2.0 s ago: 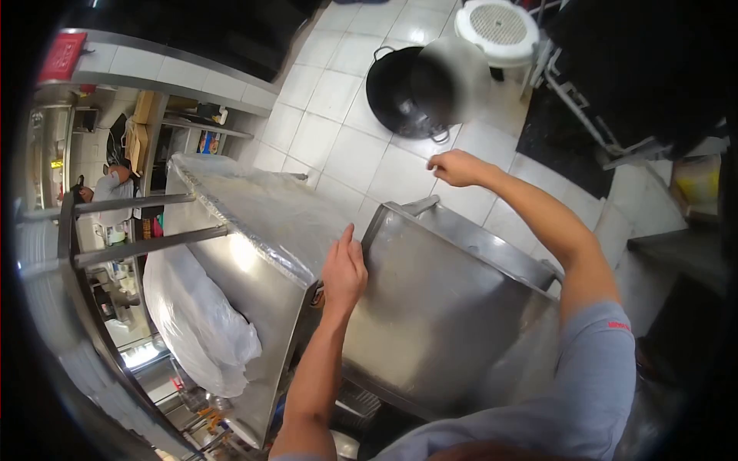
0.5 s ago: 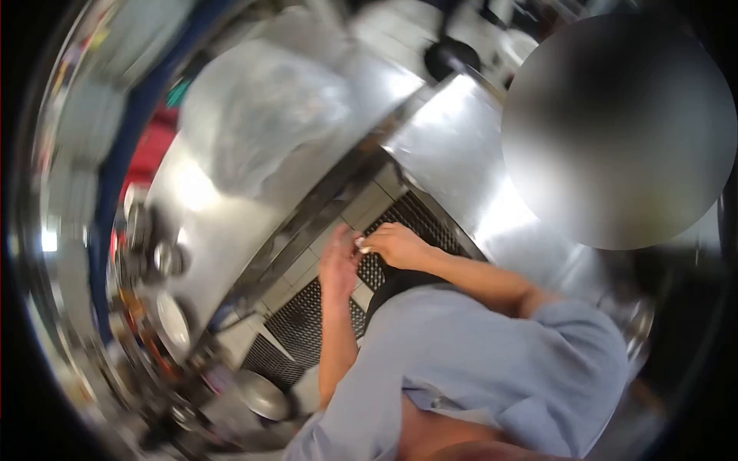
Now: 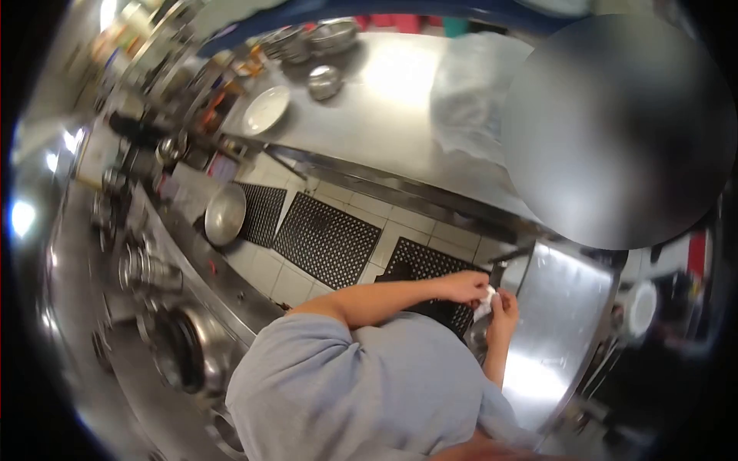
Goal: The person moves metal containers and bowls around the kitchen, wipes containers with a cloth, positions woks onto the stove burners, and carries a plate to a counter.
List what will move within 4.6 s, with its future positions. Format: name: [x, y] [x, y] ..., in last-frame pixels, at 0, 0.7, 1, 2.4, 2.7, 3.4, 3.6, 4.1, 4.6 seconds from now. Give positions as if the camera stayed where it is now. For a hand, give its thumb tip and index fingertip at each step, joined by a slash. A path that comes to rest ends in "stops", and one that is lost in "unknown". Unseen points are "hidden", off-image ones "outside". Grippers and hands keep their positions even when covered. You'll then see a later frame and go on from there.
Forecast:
large white plate: [266, 109] [266, 109] [266, 109] [199, 127] [203, 120] [258, 53] [273, 43] [313, 25] [357, 15]
crumpled white tissue: [489, 296] [290, 232] [223, 205] hidden hidden hidden hidden [302, 2] outside
left hand: [486, 293]/[482, 294] [290, 227]/[301, 220] [224, 202]/[227, 203] [185, 141]/[191, 139] [186, 128]/[191, 127] [232, 51]/[239, 51] [245, 36]/[253, 35] [299, 4]/[304, 2] [313, 17]/[315, 17]
right hand: [493, 297]/[495, 291] [292, 237]/[284, 222] [273, 133]/[283, 136] [232, 115]/[233, 124] [234, 114]/[231, 124] [236, 48]/[244, 49] [251, 34]/[258, 34] [286, 16]/[295, 16] [329, 2]/[338, 4]

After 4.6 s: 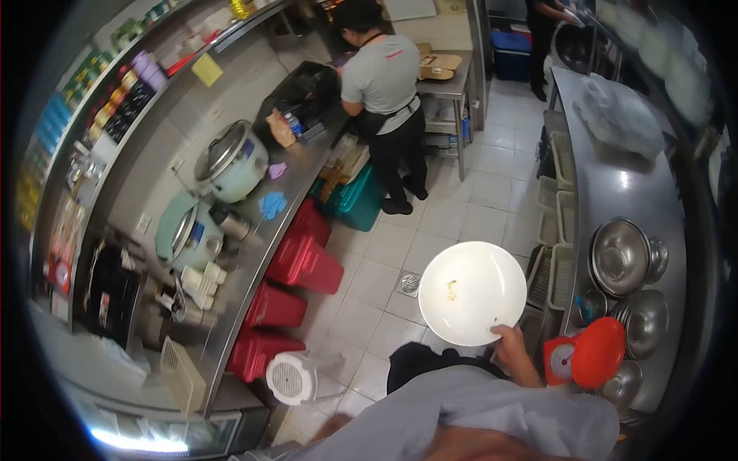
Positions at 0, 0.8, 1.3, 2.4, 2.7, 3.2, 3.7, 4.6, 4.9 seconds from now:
large white plate: [472, 293] [503, 148] [508, 77] [511, 28] [514, 23] [469, 11] [450, 9] outside outside
crumpled white tissue: [412, 292] [434, 133] [460, 95] [492, 16] outside outside outside [405, 34] [386, 28]
glossy black swing door: hidden [481, 11] [481, 11] [481, 11] [481, 11] outside outside hidden hidden
left hand: [353, 413]/[346, 410] [433, 135]/[434, 135] [465, 94]/[462, 95] [491, 13]/[491, 13] outside outside outside [400, 34]/[398, 35] [386, 27]/[384, 29]
right hand: [496, 329]/[494, 310] [514, 168]/[516, 167] [519, 88]/[519, 90] [519, 32]/[519, 35] [521, 28]/[521, 30] [479, 13]/[477, 16] [461, 9]/[460, 11] outside outside

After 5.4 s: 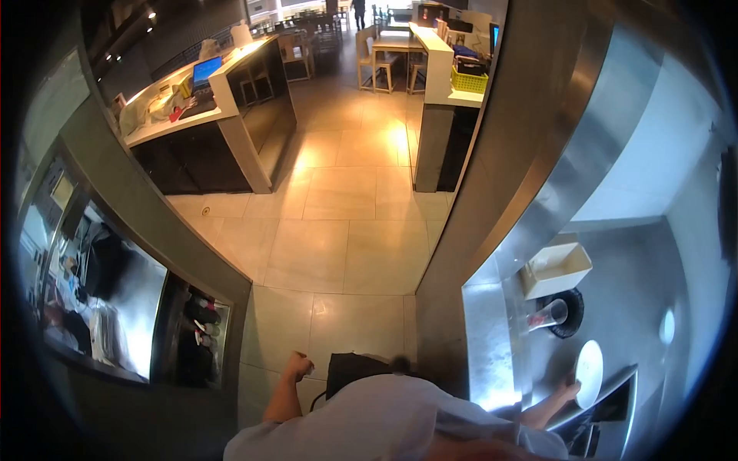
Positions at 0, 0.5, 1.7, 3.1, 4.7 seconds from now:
large white plate: [588, 373] [595, 359] [579, 383] hidden hidden
crumpled white tissue: [368, 329] [443, 310] hidden hidden hidden
left hand: [309, 361]/[306, 359] [441, 312]/[447, 305] [323, 368]/[326, 377] unknown
right hand: [581, 381]/[578, 375] [592, 356]/[587, 352] [386, 358]/[390, 361] unknown

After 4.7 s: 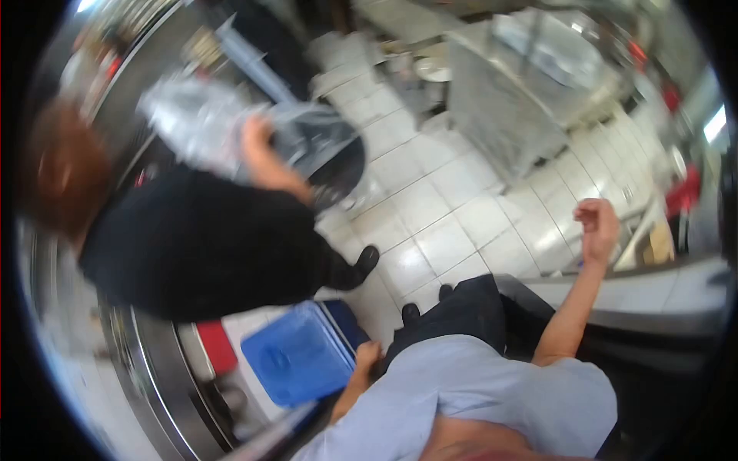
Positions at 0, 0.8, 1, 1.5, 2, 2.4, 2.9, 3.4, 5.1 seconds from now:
left hand: [377, 342]/[380, 348] [423, 212]/[422, 218] [440, 186]/[439, 189] [579, 128]/[572, 132] [605, 143]/[600, 144] [592, 147]/[586, 148] [550, 175]/[545, 175] [603, 133]/[599, 135] [629, 17]/[625, 13]
right hand: [604, 203]/[592, 207] [568, 153]/[563, 153] [571, 150]/[567, 142] [599, 154]/[596, 149] [644, 181]/[640, 185] [647, 206]/[643, 209] [651, 177]/[648, 179] [638, 212]/[636, 216] [652, 85]/[651, 86]

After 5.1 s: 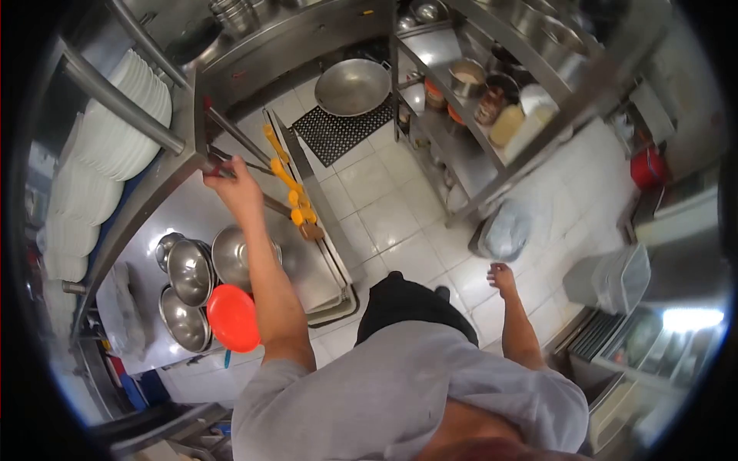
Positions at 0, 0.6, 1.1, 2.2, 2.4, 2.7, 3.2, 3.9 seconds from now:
small container with red lid: hidden hidden hidden hidden hidden [175, 181] [232, 229] [217, 220]
left hand: [237, 159]/[206, 162] [349, 169]/[348, 158] [304, 106]/[300, 107] [224, 110]/[227, 119] [198, 122]/[201, 128] [188, 151]/[193, 151] [233, 232]/[235, 233] [229, 213]/[232, 216]
right hand: [489, 272]/[489, 270] [393, 142]/[396, 149] [311, 93]/[318, 96] [162, 23]/[160, 25] [137, 51]/[134, 55] [152, 132]/[151, 136] [220, 160]/[222, 162] [224, 213]/[223, 219]

